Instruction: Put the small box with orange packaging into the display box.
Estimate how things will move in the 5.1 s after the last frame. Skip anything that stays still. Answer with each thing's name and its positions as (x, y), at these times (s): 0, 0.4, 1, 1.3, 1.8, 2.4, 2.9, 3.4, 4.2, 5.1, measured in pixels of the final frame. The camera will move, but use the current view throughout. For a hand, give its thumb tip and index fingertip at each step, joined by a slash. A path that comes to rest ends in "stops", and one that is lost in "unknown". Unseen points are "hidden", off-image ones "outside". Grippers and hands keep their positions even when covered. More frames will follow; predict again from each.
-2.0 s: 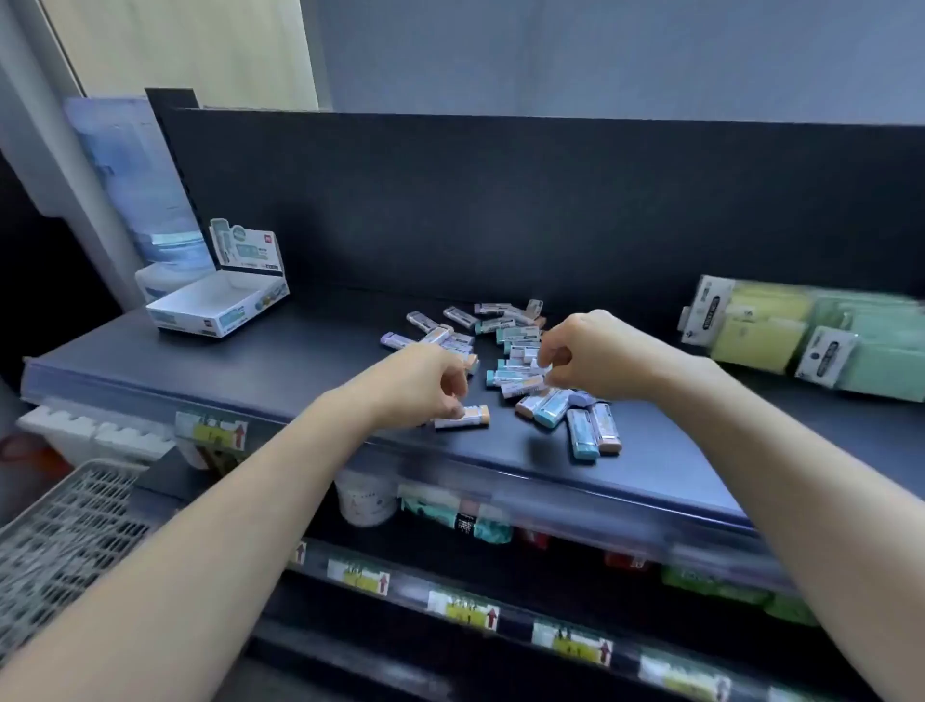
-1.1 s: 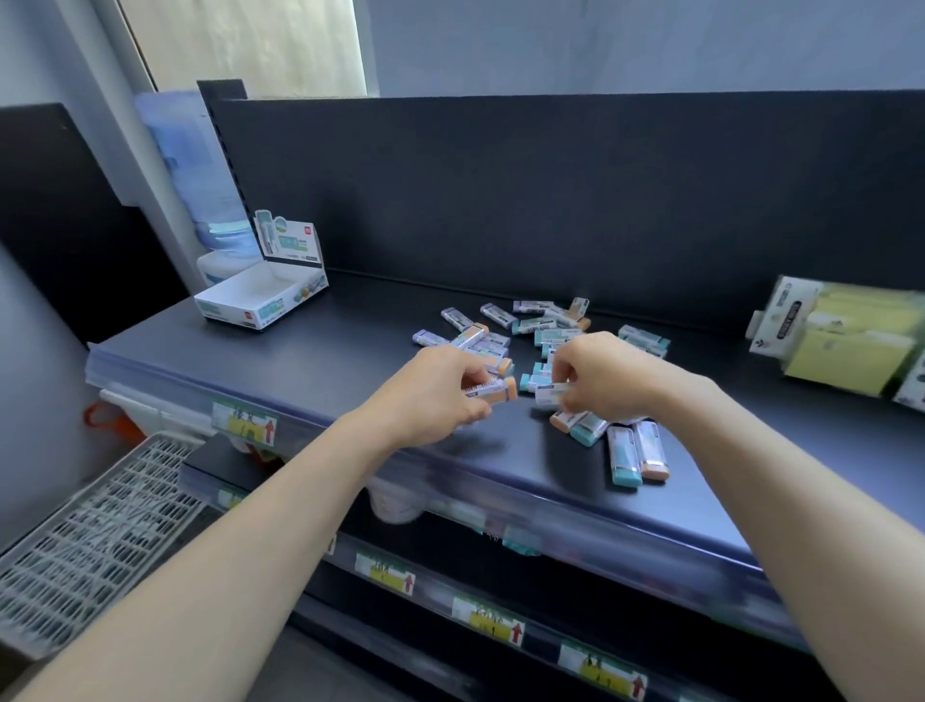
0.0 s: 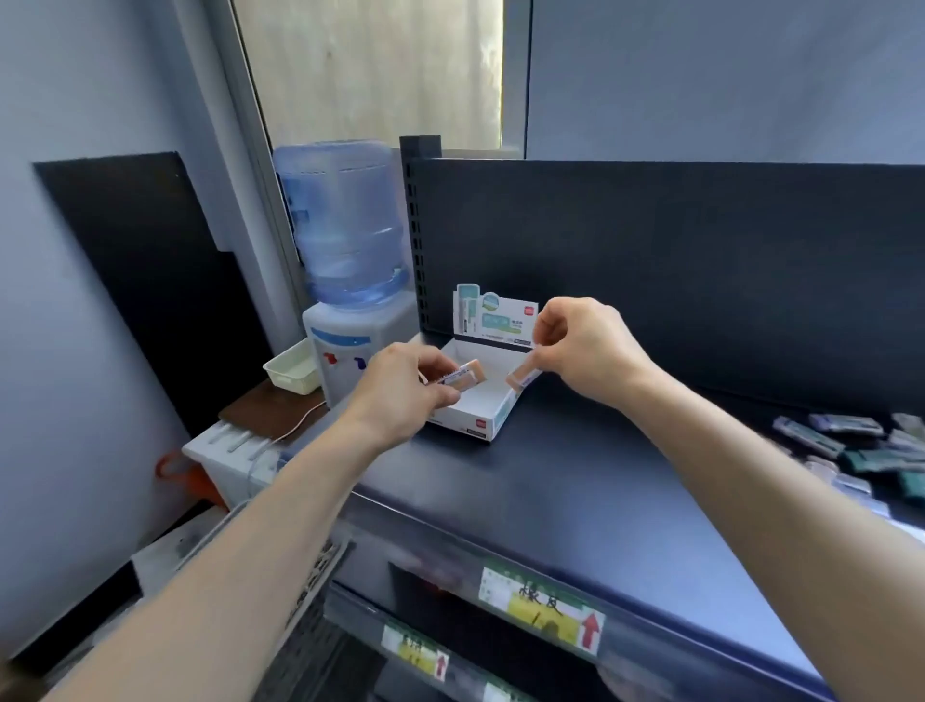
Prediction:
small orange eraser box: (461, 376) (451, 352) (441, 354) (436, 366) (449, 369) (463, 370) (468, 367) (469, 370) (467, 360) (467, 360)
small orange eraser box: (525, 372) (499, 335) (468, 342) (470, 347) (472, 360) (473, 353) stops
left hand: (459, 391)/(463, 381) (449, 361)/(450, 357) (441, 368)/(438, 358) (439, 370)/(435, 364) (446, 367)/(446, 358) (459, 364)/(459, 355) (460, 358)/(466, 356) (455, 359)/(457, 353) (461, 311)/(462, 305) (825, 471)/(804, 473)
right hand: (529, 359)/(538, 347) (493, 336)/(515, 326) (494, 340)/(486, 346) (494, 344)/(484, 344) (498, 355)/(486, 356) (493, 350)/(489, 351) (501, 345)/(491, 347) (494, 342)/(486, 350) (530, 320)/(520, 327) outside

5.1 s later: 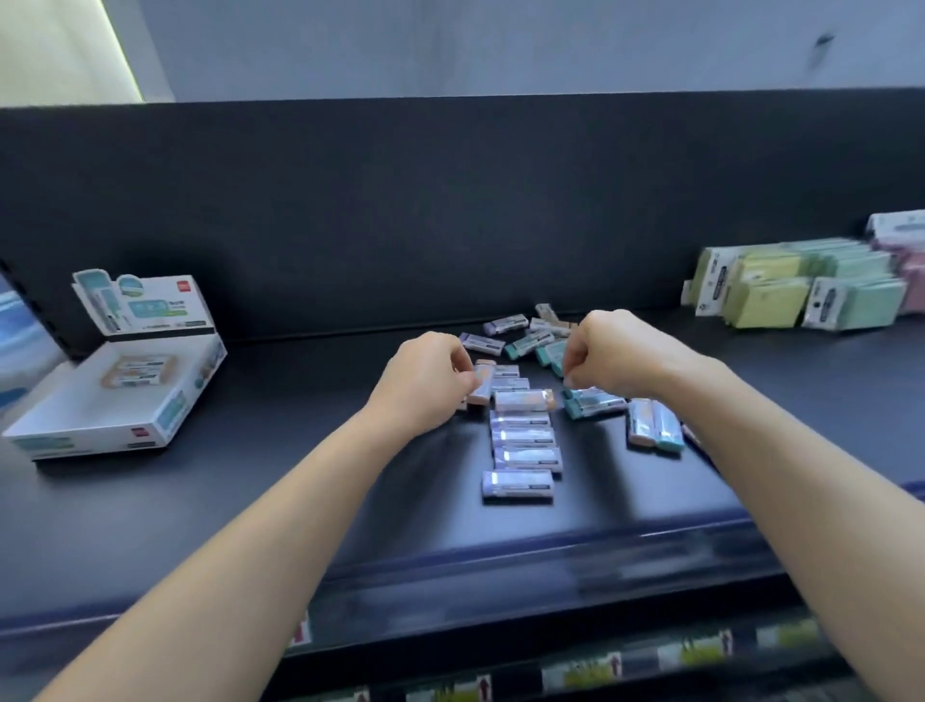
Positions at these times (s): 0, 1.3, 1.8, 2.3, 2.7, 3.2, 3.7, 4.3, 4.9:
small orange eraser box: (481, 382) (157, 361) (49, 376) (115, 395) (122, 396) (122, 389) (125, 400) stops
small orange eraser box: (523, 400) (232, 344) (118, 351) (150, 353) (134, 366) (124, 393) (120, 417) (116, 417) (112, 418)
left hand: (479, 370)/(469, 377) (144, 371)/(133, 355) (35, 366)/(36, 339) (111, 389)/(127, 375) (100, 385)/(106, 373) (88, 374)/(82, 361) (73, 377)/(70, 373) (135, 341)/(146, 339) (458, 375)/(466, 375)
right hand: (572, 379)/(565, 382) (239, 357)/(204, 326) (117, 353)/(127, 322) (168, 339)/(158, 336) (156, 353)/(141, 350) (144, 378)/(157, 375) (148, 407)/(163, 401) (244, 337)/(228, 344) (564, 381)/(559, 384)

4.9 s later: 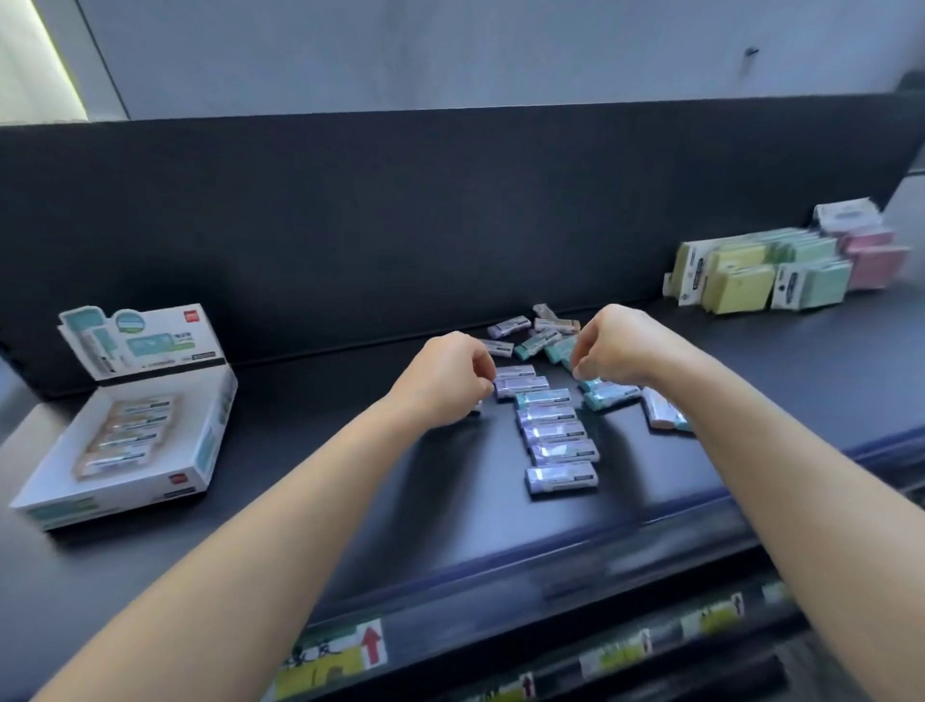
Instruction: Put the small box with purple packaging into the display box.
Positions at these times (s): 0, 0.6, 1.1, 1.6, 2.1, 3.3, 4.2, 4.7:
small purple eraser box: (522, 385) (522, 385) (526, 388) (483, 357) (181, 375) (131, 469) (115, 476) (115, 476)
small purple eraser box: (515, 372) (515, 372) (520, 370) (500, 312) (254, 324) (139, 433) (113, 466) (121, 467)
left hand: (483, 379)/(489, 378) (490, 366)/(487, 365) (507, 391)/(501, 384) (466, 367)/(467, 350) (168, 390)/(157, 370) (87, 457)/(100, 459) (44, 424)/(64, 420) (282, 401)/(299, 402)
right hand: (584, 375)/(579, 378) (545, 369)/(541, 372) (528, 374)/(529, 365) (523, 314)/(509, 317) (273, 321)/(272, 328) (150, 418)/(152, 422) (134, 457)/(139, 457) (391, 359)/(369, 370)

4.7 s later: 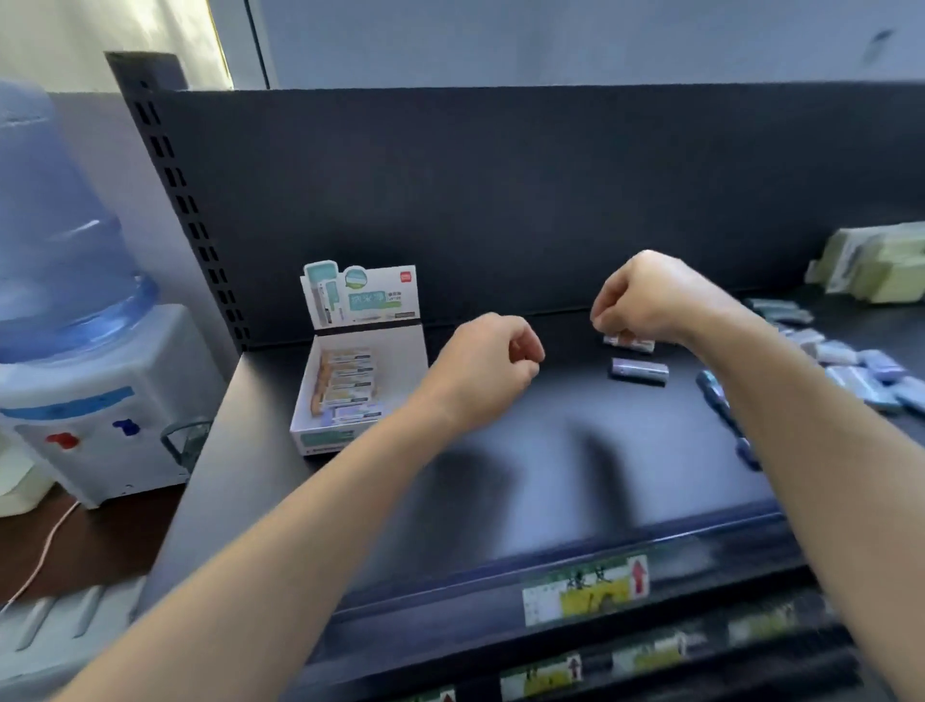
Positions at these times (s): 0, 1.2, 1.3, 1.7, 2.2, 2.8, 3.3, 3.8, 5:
small orange eraser box: hidden (846, 387) (846, 387) (853, 384) (824, 376) (597, 331) (299, 368) (304, 391) (297, 381)
small orange eraser box: outside outside outside outside outside (657, 324) (377, 346) (362, 405) (366, 346)
left hand: (527, 356)/(540, 359) (770, 355)/(762, 356) (812, 359)/(803, 364) (875, 395)/(869, 375) (834, 374)/(830, 378) (597, 350)/(599, 338) (306, 383)/(304, 369) (323, 403)/(299, 386) (291, 386)/(271, 373)
right hand: (614, 325)/(598, 333) (841, 351)/(822, 353) (854, 362)/(839, 356) (907, 377)/(904, 366) (918, 380)/outside (656, 299)/(657, 306) (400, 348)/(393, 337) (379, 399)/(376, 397) (385, 339)/(377, 331)

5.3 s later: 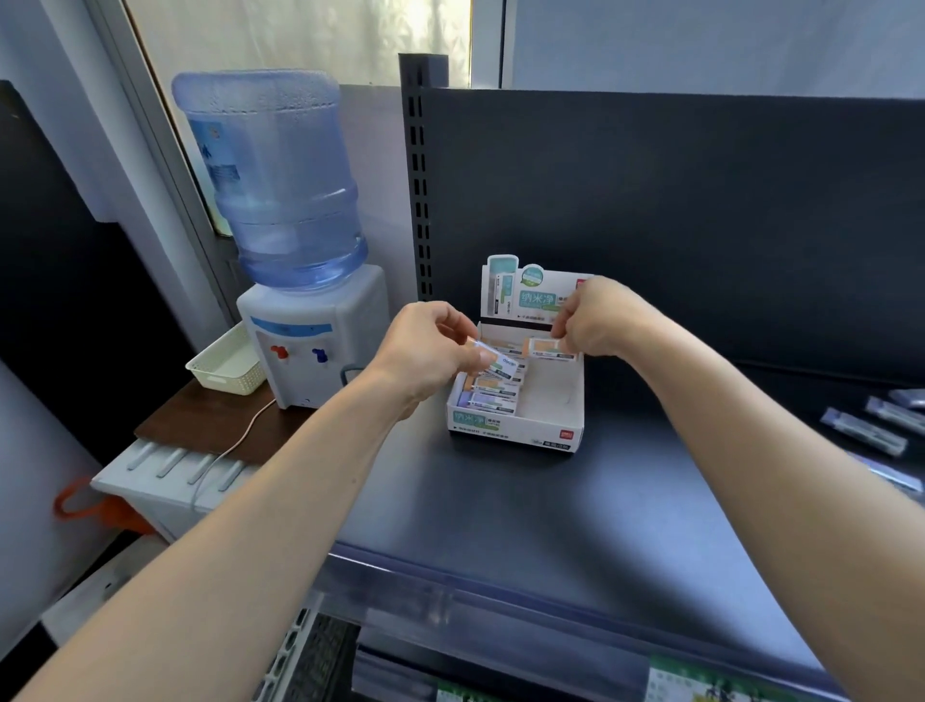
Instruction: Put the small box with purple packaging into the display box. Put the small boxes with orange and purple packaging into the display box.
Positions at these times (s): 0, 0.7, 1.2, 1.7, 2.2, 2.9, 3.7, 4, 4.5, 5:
small orange eraser box: (497, 362) (477, 350) (484, 350) (509, 348) (499, 352) (510, 352) hidden hidden hidden hidden
small orange eraser box: (551, 349) (511, 345) (502, 339) stops
left hand: (492, 359)/(480, 342) (473, 342)/(459, 328) (474, 342)/(463, 331) (496, 336)/(488, 333) (478, 326)/(464, 317) (801, 408)/(812, 403) outside outside outside outside
right hand: (566, 334)/(560, 328) (532, 333)/(526, 329) (532, 330)/(524, 322) (536, 338)/(531, 331) (522, 346)/(524, 336) (894, 402)/(874, 398) outside outside outside outside

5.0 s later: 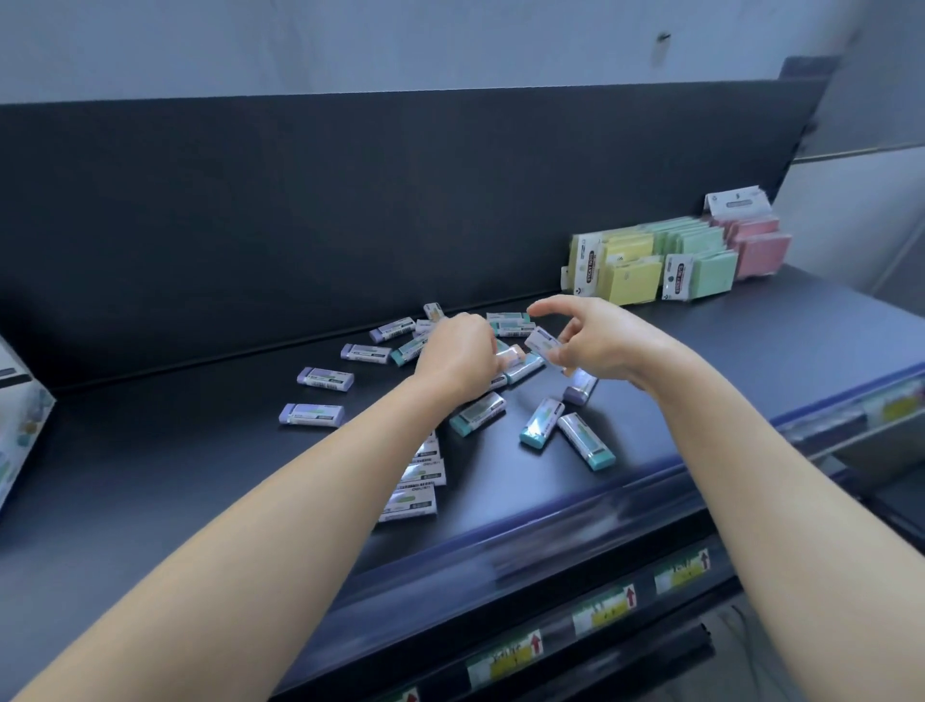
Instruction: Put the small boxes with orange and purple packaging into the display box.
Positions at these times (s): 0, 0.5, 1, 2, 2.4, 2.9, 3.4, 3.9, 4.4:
small orange eraser box: (543, 344) (435, 317) outside outside outside outside hidden hidden hidden
small orange eraser box: (507, 358) (375, 331) outside outside outside outside hidden hidden hidden
left hand: (510, 355)/(482, 366) (371, 338)/(377, 339) outside outside outside outside outside (369, 387)/(379, 386) (469, 389)/(454, 389)
right hand: (549, 351)/(523, 315) (434, 311)/(437, 295) outside outside outside outside (21, 391)/(11, 402) (478, 348)/(465, 358) (533, 348)/(521, 349)

